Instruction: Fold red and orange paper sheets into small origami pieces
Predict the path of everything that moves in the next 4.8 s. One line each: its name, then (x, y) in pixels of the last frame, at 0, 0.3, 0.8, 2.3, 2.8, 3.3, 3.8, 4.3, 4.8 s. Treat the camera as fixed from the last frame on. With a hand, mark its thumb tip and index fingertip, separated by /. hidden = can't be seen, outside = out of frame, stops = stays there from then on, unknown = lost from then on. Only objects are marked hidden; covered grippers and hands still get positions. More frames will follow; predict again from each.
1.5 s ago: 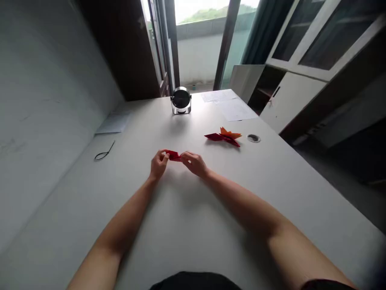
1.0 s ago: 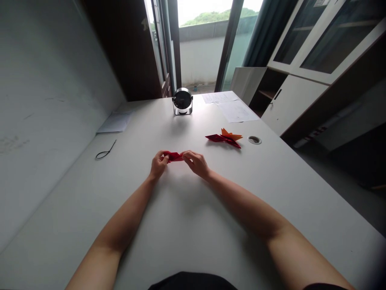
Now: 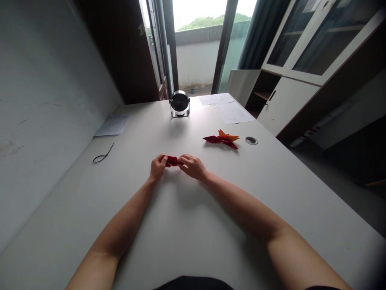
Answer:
red folded origami paper: (172, 161) (172, 161) (173, 161) (174, 161) (178, 161) (177, 162) (176, 159) (177, 157) (177, 155)
left hand: (168, 156)/(170, 158) (166, 156)/(169, 159) (169, 158)/(170, 155) (167, 157)/(171, 158) (174, 161)/(174, 160) stops
right hand: (179, 165)/(177, 163) (179, 166)/(179, 166) (179, 164)/(181, 165) (182, 161)/(183, 162) (183, 159)/(184, 161) (180, 162)/(181, 164) (181, 161)/(182, 162) (183, 158)/(183, 159) (183, 157)/(184, 156)

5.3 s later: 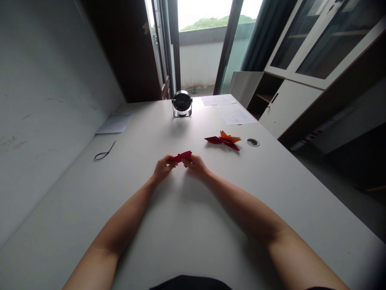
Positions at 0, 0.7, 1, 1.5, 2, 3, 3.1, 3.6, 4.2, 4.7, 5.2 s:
right hand: (183, 160)/(183, 163) (183, 160)/(183, 162) (183, 159)/(183, 162) (188, 154)/(190, 162) (192, 151)/(196, 160) (191, 151)/(191, 158) (191, 151)/(191, 159) (190, 152)/(190, 158) (188, 154)/(188, 159) (189, 153)/(189, 159) (186, 156)/(184, 159)

